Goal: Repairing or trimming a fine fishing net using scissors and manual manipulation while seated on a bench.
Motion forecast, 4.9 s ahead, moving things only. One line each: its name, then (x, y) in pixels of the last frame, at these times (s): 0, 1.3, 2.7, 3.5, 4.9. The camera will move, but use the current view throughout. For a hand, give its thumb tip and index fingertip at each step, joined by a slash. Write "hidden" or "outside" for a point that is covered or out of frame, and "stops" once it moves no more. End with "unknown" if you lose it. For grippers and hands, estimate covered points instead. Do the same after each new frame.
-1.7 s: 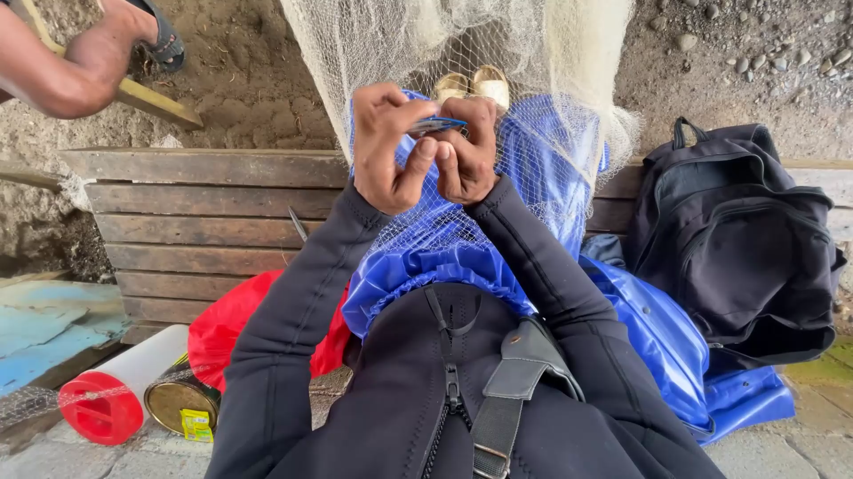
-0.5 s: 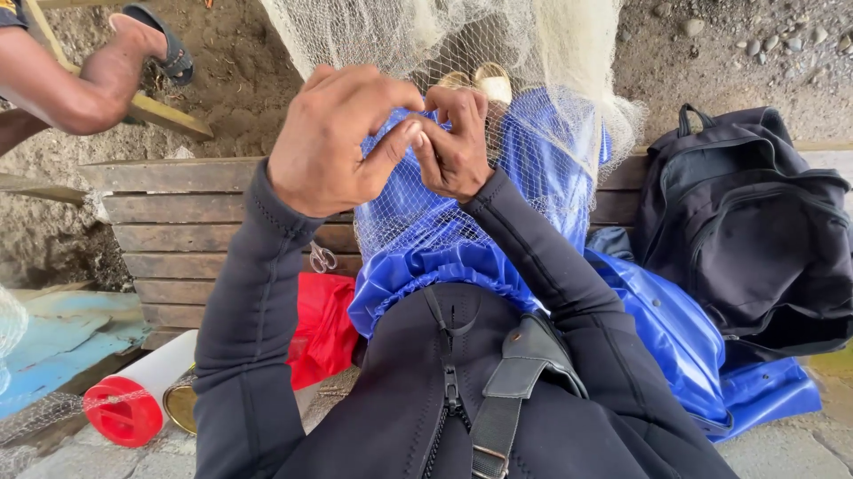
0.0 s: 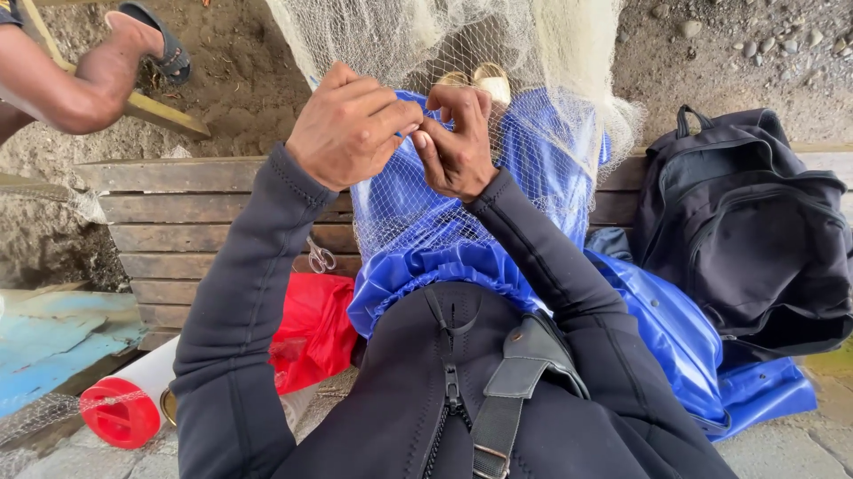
blue netting needle: (400, 134) (363, 130) (367, 99) (390, 32) (405, 28)
white fine-mesh fishing net: (473, 106) (472, 107) (452, 109) (466, 105) (474, 109)
left hand: (403, 117)/(413, 117) (400, 136)/(401, 143) (408, 102)/(408, 123) (420, 25)/(386, 59) (443, 30)/(410, 57)
right hand: (422, 134)/(423, 135) (412, 129)/(410, 131) (439, 108)/(424, 127) (421, 102)/(436, 123) (414, 118)/(409, 121)

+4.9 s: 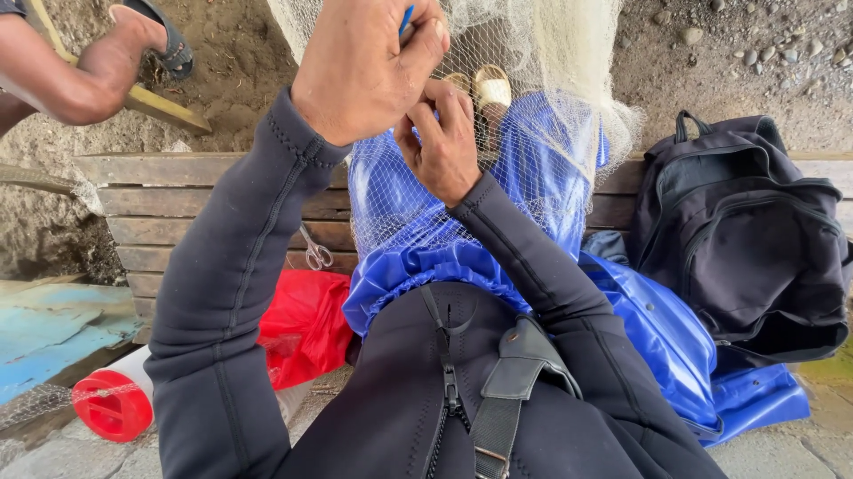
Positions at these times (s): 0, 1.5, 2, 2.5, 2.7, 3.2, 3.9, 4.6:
blue netting needle: (405, 23) hidden (385, 112) (414, 124) (422, 134) (417, 130) (352, 131) hidden
left hand: (442, 26)/(409, 51) (388, 136)/(394, 97) (374, 110)/(372, 113) (403, 129)/(402, 123) (410, 143)/(408, 128) (442, 158)/(453, 165) (386, 124)/(401, 134) (383, 204)/(406, 196)
right hand: (413, 114)/(408, 117) (426, 145)/(419, 154) (445, 132)/(419, 153) (445, 119)/(417, 147) (447, 116)/(412, 131) (441, 106)/(429, 148) (406, 128)/(413, 129) (401, 125)/(415, 129)

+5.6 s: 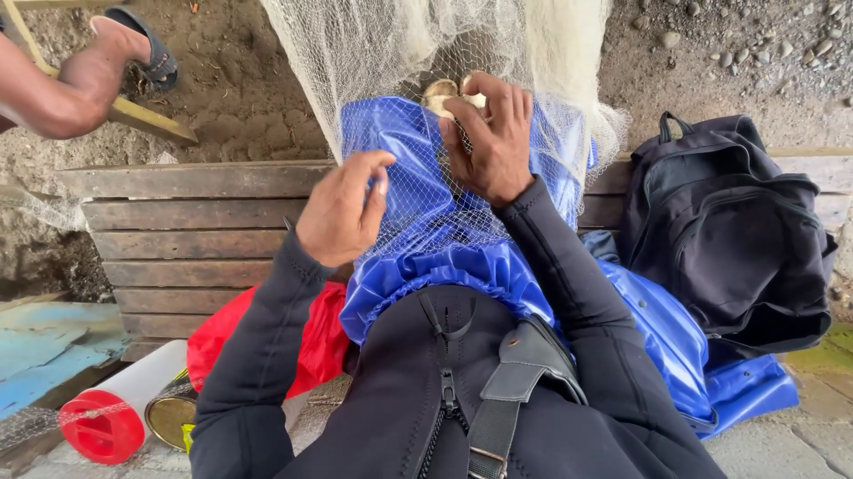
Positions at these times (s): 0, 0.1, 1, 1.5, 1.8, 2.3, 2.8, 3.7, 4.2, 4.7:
blue netting needle: hidden hidden hidden (331, 122) (342, 111) hidden hidden (364, 104) (389, 107) (390, 112)
white fine-mesh fishing net: (461, 106) (463, 102) (459, 115) (450, 135) (445, 138) (436, 140) (449, 137) (454, 124) (457, 113) (467, 100)
left hand: (386, 185)/(393, 163) (409, 209)/(406, 166) (391, 181)/(395, 164) (352, 110)/(370, 114) (358, 99)/(369, 101) (407, 68)/(429, 58) (409, 82)/(430, 77) (408, 91)/(436, 63) (417, 91)/(434, 65) (415, 88)/(440, 61)
right hand: (447, 114)/(449, 108) (455, 112)/(451, 111) (451, 90)/(446, 76) (466, 71)/(465, 65) (464, 75)/(460, 65) (448, 62)/(462, 74) (462, 62)/(464, 52) (462, 47)/(467, 63) (465, 50)/(469, 62) (468, 47)/(469, 57)

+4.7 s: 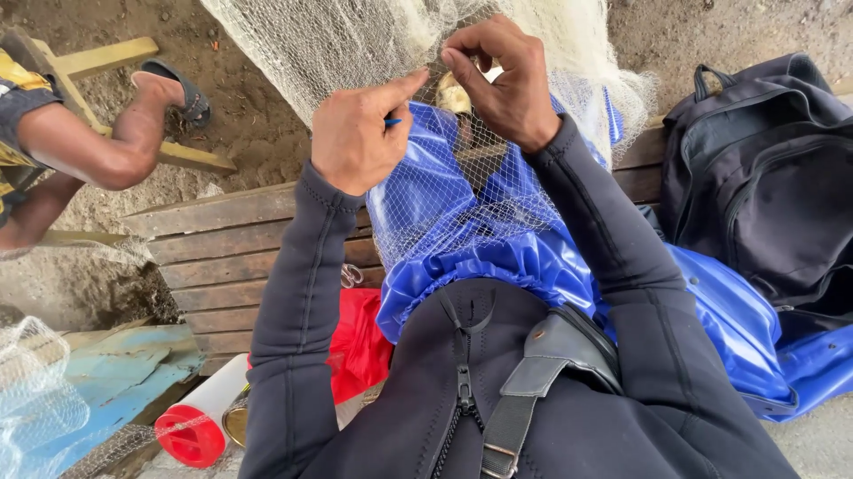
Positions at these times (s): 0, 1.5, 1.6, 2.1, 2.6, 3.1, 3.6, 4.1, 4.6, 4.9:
blue netting needle: (391, 122) (457, 158) stops
silver scissors: (350, 274) (350, 274) (350, 274) (340, 266) (339, 263) (336, 265) (379, 220) (447, 152) (445, 147) (443, 143)
white fine-mesh fishing net: (456, 104) (426, 123) (426, 123) (436, 115) (441, 87) (448, 66) (440, 67) (442, 64) (446, 70) (456, 70)
left hand: (403, 101)/(423, 69) (357, 215)/(370, 187) (336, 210)/(337, 197) (361, 282)/(344, 272) (357, 278)/(335, 269) (358, 276)/(346, 269) (407, 264)/(424, 224) (468, 197)/(482, 159) (458, 193)/(478, 157) (453, 188)/(474, 154)
right hand: (445, 51)/(450, 60) (427, 116)/(435, 127) (434, 119)/(439, 131) (461, 105)/(457, 127) (453, 99)/(459, 117) (442, 96)/(437, 108) (445, 70)/(434, 89) (451, 69)/(439, 89) (448, 76)/(441, 87) (451, 77)/(445, 91)

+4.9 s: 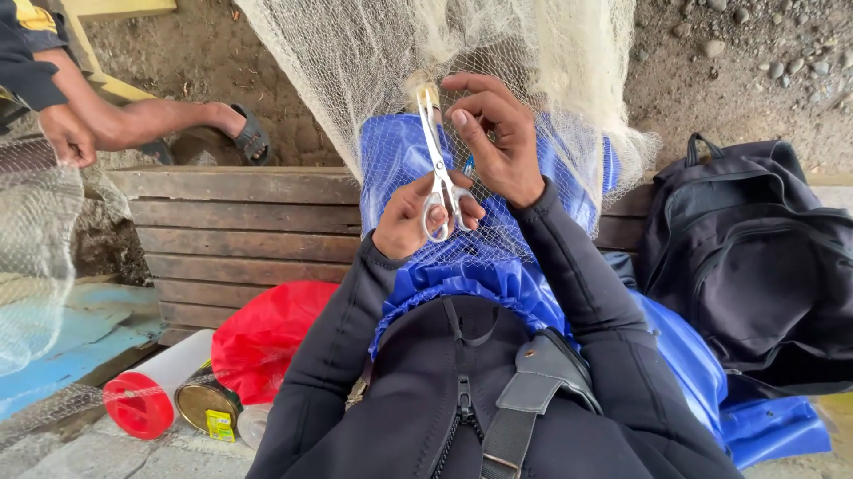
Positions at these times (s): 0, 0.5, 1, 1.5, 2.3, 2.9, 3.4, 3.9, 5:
left hand: (442, 212)/(467, 184) (444, 213)/(470, 183) (443, 207)/(467, 180) (443, 202)/(464, 178) (447, 213)/(470, 187) (446, 202)/(468, 179) (443, 212)/(466, 187) (442, 198)/(465, 179) (446, 192)/(466, 176)
right hand: (457, 112)/(450, 122) (461, 114)/(450, 121) (458, 116)/(450, 124) (461, 111)/(449, 124) (450, 121)/(444, 133) (449, 126)/(441, 136) stops

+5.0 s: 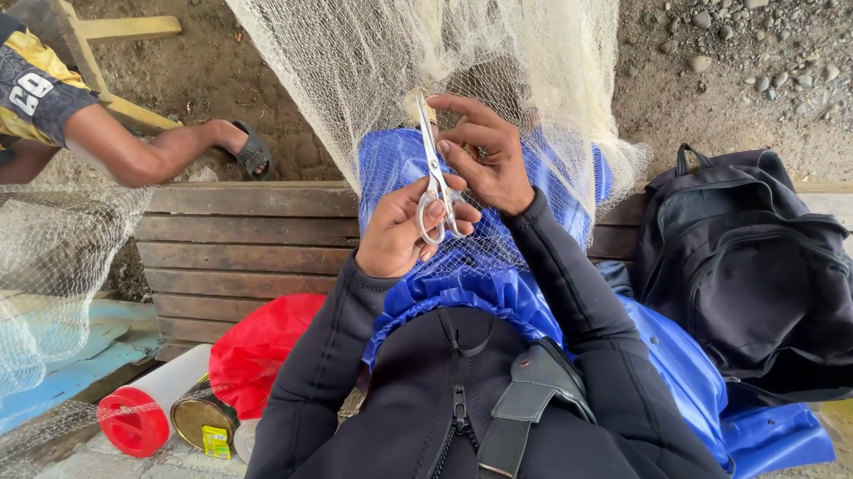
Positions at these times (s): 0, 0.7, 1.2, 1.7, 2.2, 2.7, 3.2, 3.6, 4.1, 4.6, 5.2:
blue netting needle: hidden (460, 198) (460, 198) (473, 220) (371, 283) (317, 148) (388, 139) (374, 146) (404, 177) (423, 216) hidden
silver scissors: (436, 173) (313, 235) (304, 249) (315, 261) stops
white fine-mesh fishing net: (456, 110) (448, 142) (446, 181) (436, 185) (443, 170) (456, 141) (468, 142) (458, 142) (459, 132) (450, 125) (448, 133)
left hand: (442, 201)/(462, 185) (332, 243)/(322, 234) (324, 251)/(321, 248) (472, 230)/(475, 219) (374, 301)/(381, 282) (322, 163)/(314, 139) (397, 146)/(387, 134) (379, 152)/(373, 140) (427, 190)/(431, 183) (434, 270)/(442, 266) (381, 199)/(387, 177)
right hand: (441, 141)/(436, 148) (441, 139)/(437, 143) (446, 195)/(437, 190) (474, 226)/(463, 217) (433, 206)/(420, 194) (430, 161)/(426, 161) (440, 164)/(435, 160) (440, 158)/(433, 162) (441, 150)/(437, 149) (444, 157)/(437, 157) (414, 168)/(408, 155)

